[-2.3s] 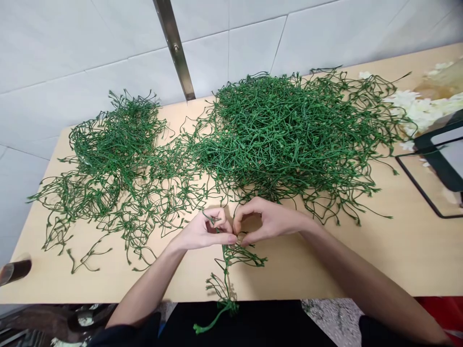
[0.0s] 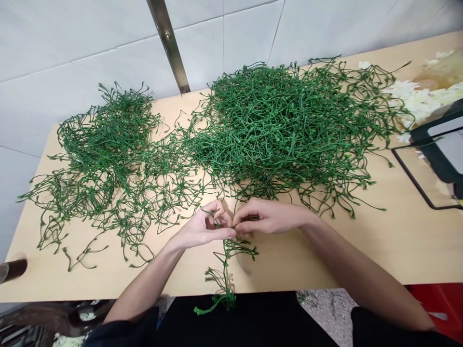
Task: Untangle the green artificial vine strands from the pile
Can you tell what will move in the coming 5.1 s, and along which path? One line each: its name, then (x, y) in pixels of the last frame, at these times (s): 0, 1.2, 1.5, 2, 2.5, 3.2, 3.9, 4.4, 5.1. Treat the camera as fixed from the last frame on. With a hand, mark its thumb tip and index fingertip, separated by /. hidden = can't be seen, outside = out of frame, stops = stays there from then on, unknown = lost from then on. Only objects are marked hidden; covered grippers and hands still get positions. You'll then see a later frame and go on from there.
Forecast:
tangled bunch of green artificial vine strands: (226, 267) (222, 269) (222, 269) (215, 270) (197, 267) (196, 272) (196, 271) (187, 276) (186, 279)
left hand: (235, 233)/(217, 220) (232, 252)/(227, 257) (230, 252)/(229, 258) (223, 247)/(224, 256) (232, 222)/(223, 220) (236, 237)/(222, 243) (223, 229)/(215, 246) (215, 238)/(205, 254) (217, 241)/(221, 263)
right hand: (236, 233)/(242, 243) (223, 238)/(239, 247) (221, 235)/(228, 252) (221, 239)/(239, 250) (225, 214)/(226, 219) (223, 231)/(240, 235) (223, 221)/(233, 243) (222, 236)/(244, 251) (244, 201)/(265, 217)

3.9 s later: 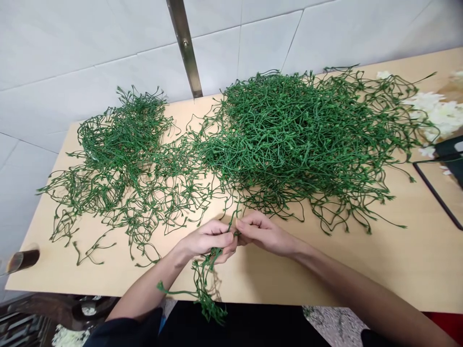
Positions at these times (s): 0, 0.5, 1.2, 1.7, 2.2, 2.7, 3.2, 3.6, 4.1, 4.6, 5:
tangled bunch of green artificial vine strands: (205, 276) (195, 281) (194, 283) (205, 274) (206, 272) (210, 270) (204, 276) (194, 279) (196, 281) (197, 279) (193, 281)
left hand: (233, 236)/(223, 252) (225, 244)/(213, 259) (227, 248)/(229, 270) (237, 231)/(240, 217) (232, 218)/(225, 216) (234, 226)/(232, 229) (237, 237)/(237, 255) (232, 244)/(223, 268) (230, 236)/(218, 254) (226, 225)/(213, 249) (214, 225)/(206, 251)
right hand: (234, 227)/(242, 251) (233, 243)/(254, 259) (257, 208)/(277, 226) (263, 153)/(259, 145) (232, 234)/(238, 230) (239, 224)/(240, 229) (240, 235)/(239, 237) (232, 246)/(239, 246) (223, 250)/(229, 264) (224, 227)/(229, 253) (281, 238)/(284, 231)

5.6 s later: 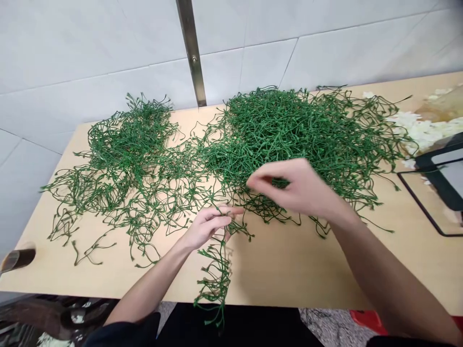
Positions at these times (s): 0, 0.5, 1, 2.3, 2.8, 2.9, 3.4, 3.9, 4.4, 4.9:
tangled bunch of green artificial vine strands: (216, 270) (213, 269) (213, 264) (204, 267) (199, 267) (198, 267) (205, 269) (203, 274) (207, 271) (208, 265)
left hand: (232, 220)/(242, 217) (236, 222)/(230, 217) (238, 229)/(229, 219) (242, 248)/(232, 230) (242, 240)/(235, 249) (240, 235)/(234, 250) (236, 244)/(222, 249) (222, 255)/(212, 255) (245, 233)/(249, 231) (240, 234)/(229, 217)
right hand: (251, 182)/(247, 188) (240, 238)/(244, 227) (239, 227)/(240, 219) (238, 244)/(243, 240) (235, 238)/(240, 240) (233, 235)/(236, 244) (225, 252)/(246, 245) (231, 257)/(259, 236) (265, 157)/(265, 130) (240, 237)/(239, 236)

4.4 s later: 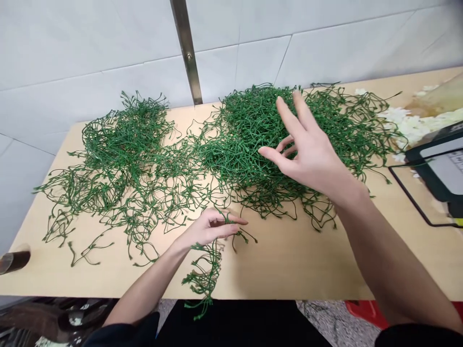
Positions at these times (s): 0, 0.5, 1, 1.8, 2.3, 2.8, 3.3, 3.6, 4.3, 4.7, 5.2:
tangled bunch of green artificial vine strands: (206, 266) (207, 260) (205, 260) (202, 262) (202, 262) (199, 262) (213, 264) (210, 260) (214, 260) stops
left hand: (243, 228)/(247, 226) (239, 229)/(228, 213) (237, 232)/(227, 222) (227, 239)/(224, 232) (239, 226)/(225, 235) (232, 230)/(220, 247) (237, 240)/(222, 239) (230, 232)/(204, 230) (227, 216)/(225, 225) (230, 210)/(221, 219) (237, 229)/(228, 222)
right hand: (262, 152)/(262, 125) (238, 232)/(238, 231) (236, 227)/(236, 229) (237, 227)/(238, 230) (236, 230)/(235, 231) (228, 241)/(241, 241) (220, 252)/(251, 228) (230, 231)/(267, 218) (241, 209)/(239, 212) (236, 228)/(241, 228) (234, 235)/(238, 227)

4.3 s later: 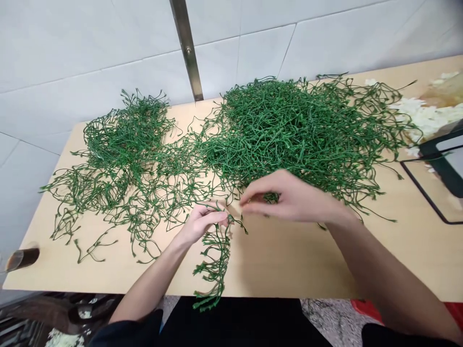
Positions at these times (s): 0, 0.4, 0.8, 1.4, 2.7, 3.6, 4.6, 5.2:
tangled bunch of green artificial vine strands: (215, 259) (215, 256) (215, 256) (207, 259) (204, 255) (200, 258) (194, 261) (195, 261)
left hand: (228, 215)/(226, 224) (230, 208)/(222, 217) (238, 227)/(229, 221) (237, 228)/(229, 224) (232, 228)/(228, 223) (238, 233)/(231, 227) (244, 229)/(231, 245) (234, 226)/(225, 248)
right hand: (241, 207)/(240, 210) (237, 227)/(242, 226) (235, 234)/(239, 225) (242, 231)/(239, 224) (240, 224)/(240, 211) (238, 231)/(236, 222) (239, 243)/(243, 237) (231, 237)/(229, 248)

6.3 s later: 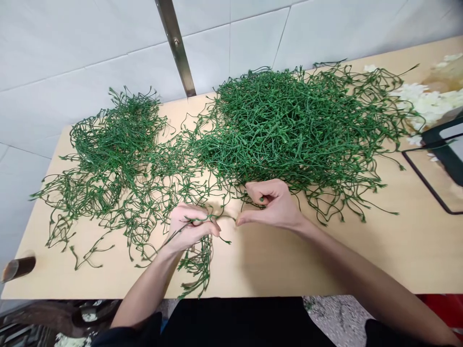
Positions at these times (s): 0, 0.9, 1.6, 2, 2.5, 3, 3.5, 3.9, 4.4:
tangled bunch of green artificial vine strands: (197, 257) (195, 262) (192, 265) (199, 265) (210, 244) (220, 240) (230, 239) (225, 251) (225, 241)
left hand: (224, 230)/(213, 237) (223, 205)/(221, 224) (224, 215)/(208, 242) (212, 216)/(205, 242) (200, 188)/(209, 188) (212, 197)/(209, 178) (222, 215)/(207, 181) (230, 225)/(216, 187) (223, 222)/(221, 205)
right hand: (229, 226)/(268, 211) (226, 212)/(225, 221) (217, 241)/(223, 245) (222, 229)/(251, 223) (245, 143)/(245, 129) (221, 205)/(224, 202) (231, 207)/(238, 200) (228, 234)/(228, 218) (234, 224)/(233, 213)

